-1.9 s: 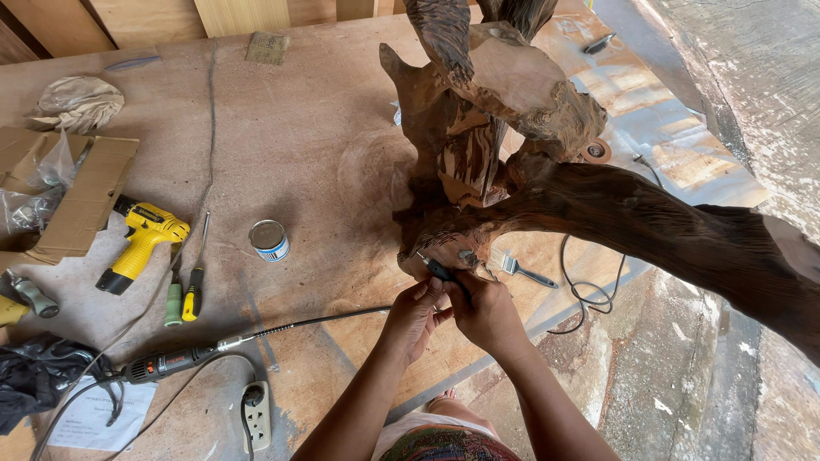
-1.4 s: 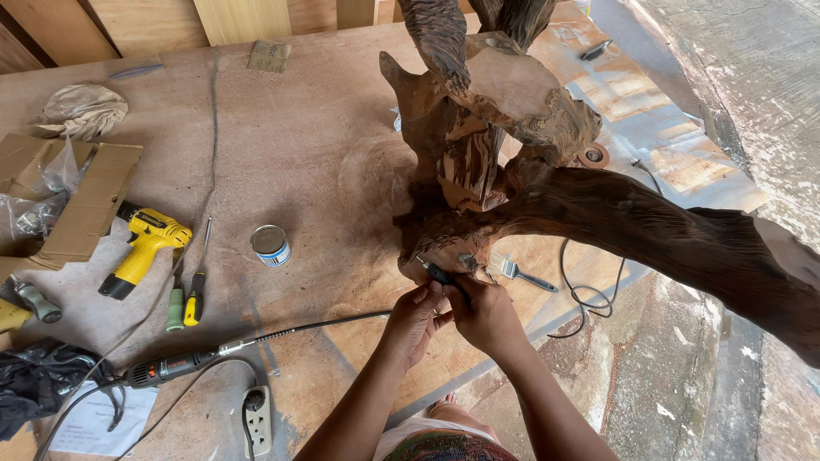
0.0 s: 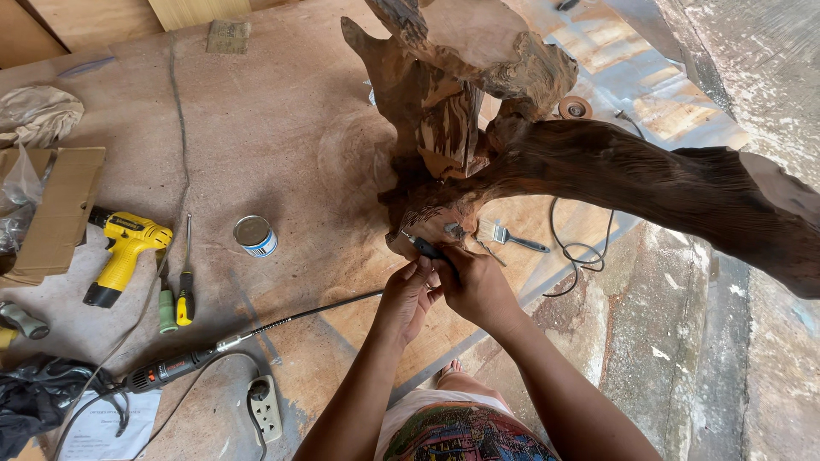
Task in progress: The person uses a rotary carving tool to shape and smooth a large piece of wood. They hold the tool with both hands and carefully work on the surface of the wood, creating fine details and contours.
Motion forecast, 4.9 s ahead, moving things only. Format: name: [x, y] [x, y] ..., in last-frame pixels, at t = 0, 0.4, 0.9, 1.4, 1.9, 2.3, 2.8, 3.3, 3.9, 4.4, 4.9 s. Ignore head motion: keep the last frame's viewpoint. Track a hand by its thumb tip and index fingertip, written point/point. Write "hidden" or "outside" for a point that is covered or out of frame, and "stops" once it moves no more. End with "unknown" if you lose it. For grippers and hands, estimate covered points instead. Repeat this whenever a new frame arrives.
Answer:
left hand: [428, 253]/[434, 264] [430, 254]/[434, 261] [429, 257]/[434, 261] [443, 253]/[450, 249] [443, 253]/[449, 248] [441, 256]/[446, 251] [436, 261]/[442, 252] [432, 264]/[438, 261] stops

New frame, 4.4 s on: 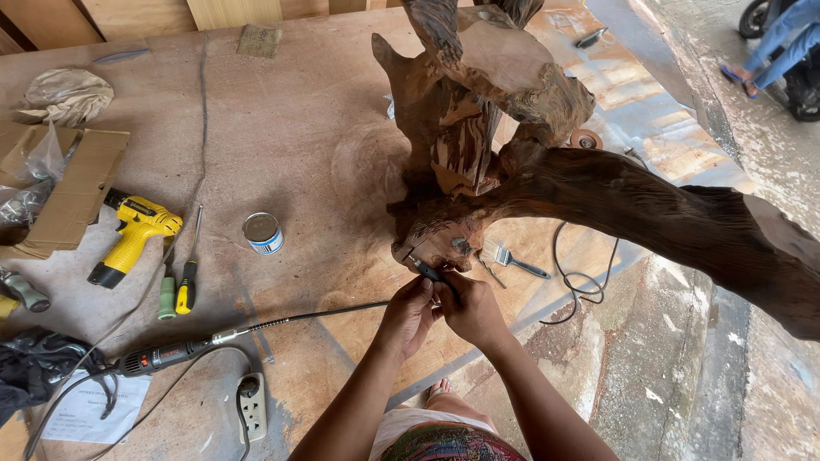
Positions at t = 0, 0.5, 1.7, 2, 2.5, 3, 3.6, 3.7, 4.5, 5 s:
black rotary carving tool handpiece: [430, 273] [436, 271] [451, 268] [459, 264] [462, 263] [456, 267] [456, 266] [453, 268] stops
left hand: [435, 273]/[440, 277] [438, 276]/[442, 280] [456, 270]/[462, 265] [460, 268]/[464, 264] [465, 268]/[466, 260] [452, 274]/[458, 264] [453, 271]/[459, 266] [450, 275]/[457, 271] stops
right hand: [441, 285]/[439, 292] [444, 282]/[443, 291] [461, 277]/[457, 292] [472, 275]/[466, 289] [475, 275]/[468, 290] [469, 277]/[462, 289] [470, 279]/[463, 290] [467, 279]/[460, 291] [461, 276]/[456, 286] [459, 275]/[454, 288]

